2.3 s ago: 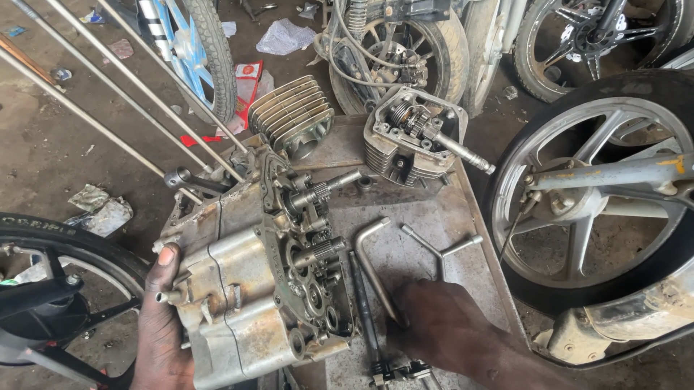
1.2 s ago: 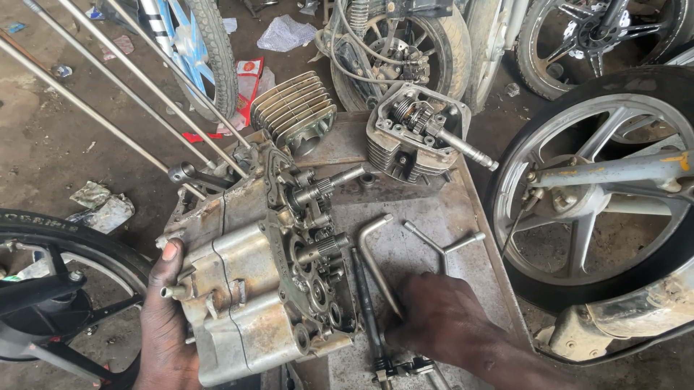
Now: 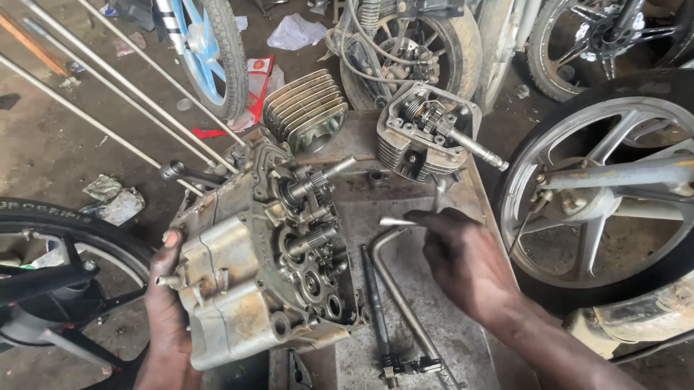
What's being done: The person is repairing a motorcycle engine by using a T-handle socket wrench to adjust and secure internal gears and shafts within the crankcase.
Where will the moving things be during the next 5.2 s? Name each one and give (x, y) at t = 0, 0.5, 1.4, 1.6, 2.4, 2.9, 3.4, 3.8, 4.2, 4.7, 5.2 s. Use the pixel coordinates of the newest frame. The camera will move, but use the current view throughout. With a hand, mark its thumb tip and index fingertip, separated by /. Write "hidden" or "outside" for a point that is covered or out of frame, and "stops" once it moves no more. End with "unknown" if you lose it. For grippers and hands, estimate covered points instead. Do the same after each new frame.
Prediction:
metal engine crankcase with shafts and long studs: (258, 258) (264, 256) (268, 270) stops
Y-shaped three-way socket wrench: (434, 222) (384, 234) (395, 251) (399, 257) (397, 252) (391, 248) (395, 249) (398, 244) (395, 250) stops
left hand: (177, 235)/(219, 221) (184, 239)/(223, 227) (193, 245)/(234, 232) (194, 244)/(232, 234) (199, 238)/(236, 229) (198, 237)/(239, 229) (197, 237)/(235, 229) (196, 237)/(236, 227) stops
right hand: (436, 241)/(405, 219) (400, 256)/(362, 235) (393, 267)/(361, 251) (400, 280)/(374, 260) (387, 234)/(373, 252) (379, 237)/(373, 258) (398, 260)/(363, 256) (385, 238)/(381, 243) (385, 235)/(377, 255) (383, 232)/(375, 262) (397, 258)/(366, 244)

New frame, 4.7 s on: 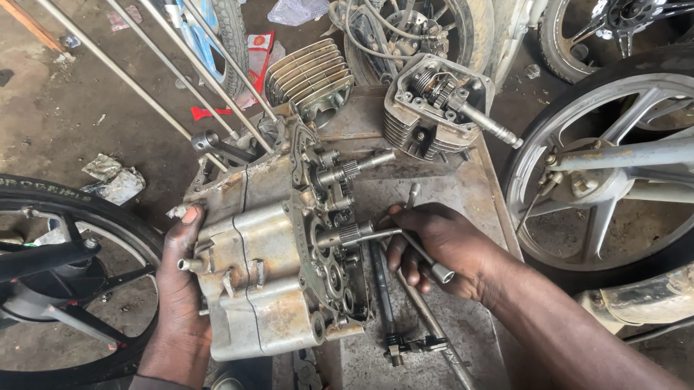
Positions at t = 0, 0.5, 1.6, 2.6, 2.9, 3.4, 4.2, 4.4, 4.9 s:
Y-shaped three-way socket wrench: (402, 230) (405, 229) (408, 225) (402, 228) (403, 225) (405, 224) (402, 240) (462, 212) (416, 203)
left hand: (196, 211)/(240, 200) (195, 212)/(235, 200) (194, 210)/(234, 203) (192, 210)/(232, 205) (192, 211)/(234, 203) (193, 211)/(235, 201) (187, 212)/(233, 201) (189, 212)/(231, 202) (160, 219)/(239, 197)
right hand: (392, 210)/(382, 240) (406, 237)/(374, 222) (399, 237)/(386, 221) (398, 242)/(387, 230) (427, 247)/(386, 223) (407, 232)/(405, 229) (401, 243)/(386, 245) (458, 217)/(428, 215) (389, 177)/(366, 150)

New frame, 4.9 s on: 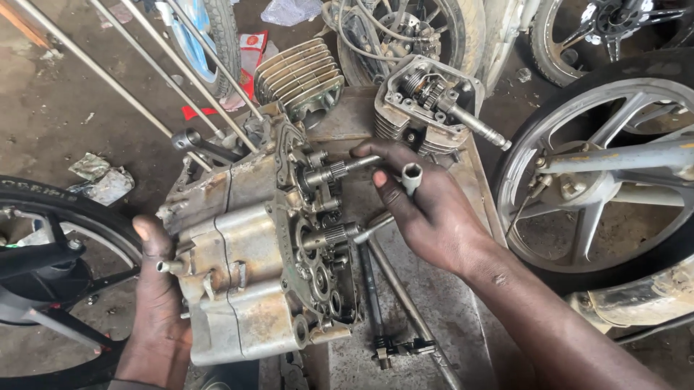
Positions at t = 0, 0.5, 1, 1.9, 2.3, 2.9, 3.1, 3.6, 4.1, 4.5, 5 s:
metal engine crankcase with shafts and long studs: (258, 248) (258, 246) (254, 246) (281, 255) (281, 254) (288, 230) (292, 228) (296, 234) (296, 232) (288, 224) (287, 218)
Y-shaped three-way socket wrench: (404, 206) (409, 205) (415, 199) (449, 240) (439, 241) (427, 232) (432, 237) (443, 283) (413, 280) (411, 275) (404, 263)
left hand: (141, 223)/(226, 200) (140, 218)/(217, 197) (159, 263)/(242, 243) (164, 224)/(244, 185) unknown
right hand: (377, 180)/(355, 153) (371, 176)/(354, 155) (380, 172)/(362, 159) (405, 207)/(411, 207) (399, 206)/(405, 213) (405, 187)/(401, 197) (413, 193)/(397, 183) (415, 264)/(412, 281) (395, 277)/(377, 273) (401, 261)/(397, 264) (381, 251)/(379, 300)

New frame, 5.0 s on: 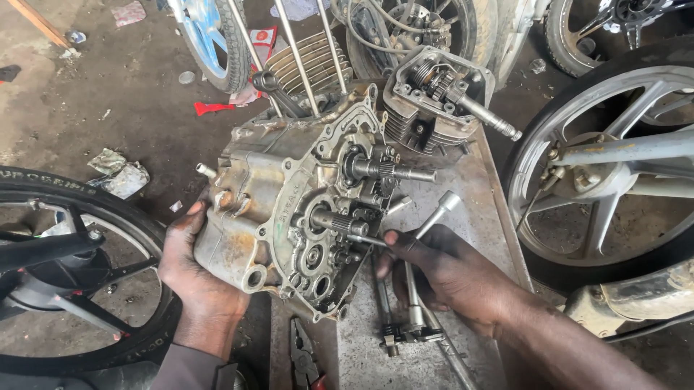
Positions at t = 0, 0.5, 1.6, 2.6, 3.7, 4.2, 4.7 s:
Y-shaped three-way socket wrench: (407, 246) (414, 249) (412, 253) (409, 249) (416, 257) (403, 255) (410, 255)
right hand: (384, 234)/(382, 282) (403, 243)/(392, 280) (396, 251)/(383, 271) (394, 246)/(380, 266) (428, 278)/(393, 255) (397, 245)/(370, 263) (400, 248)/(387, 276)

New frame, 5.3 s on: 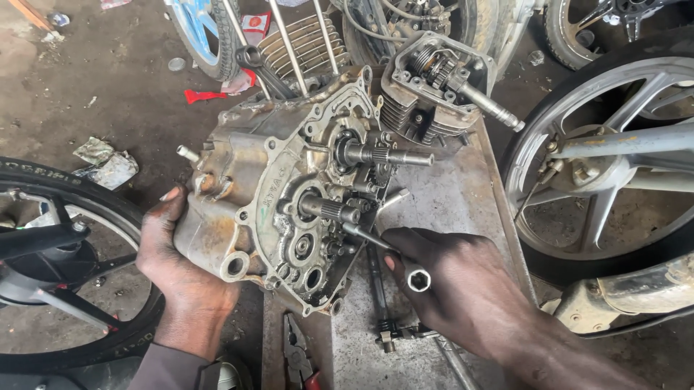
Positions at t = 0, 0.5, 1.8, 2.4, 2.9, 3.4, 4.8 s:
Y-shaped three-way socket wrench: (406, 256) (414, 246) (410, 248) (412, 244) (408, 247) (416, 244) (411, 251)
right hand: (392, 261)/(383, 256) (408, 239)/(384, 254) (401, 242)/(382, 259) (398, 244)/(392, 258) (405, 238)/(380, 255) (404, 238)/(404, 275) (406, 244)/(382, 257)

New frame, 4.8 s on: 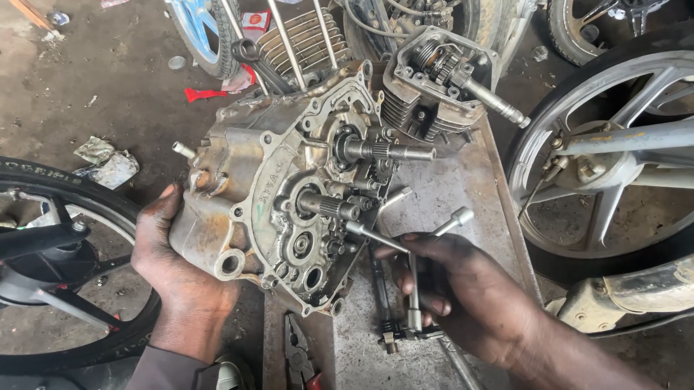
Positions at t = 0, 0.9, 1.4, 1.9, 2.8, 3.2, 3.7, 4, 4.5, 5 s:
Y-shaped three-way socket wrench: (412, 251) (411, 251) (413, 255) (409, 254) (414, 254) (413, 246) (411, 238) (417, 230) (401, 241) (417, 231)
left hand: (170, 197)/(179, 196) (170, 195)/(181, 191) (168, 194)/(182, 187) (169, 194)/(183, 190) (167, 191)/(183, 184) (167, 192)/(184, 185) (164, 190)/(187, 181) (162, 190)/(186, 176) stops
right hand: (406, 245)/(383, 258) (404, 245)/(385, 260) (406, 261)/(386, 243) (407, 248)/(383, 259) (407, 245)/(387, 255) (405, 232)/(389, 245) (409, 252)/(375, 235) (400, 219)/(398, 245) (385, 247)/(382, 259) (400, 225)/(409, 262)

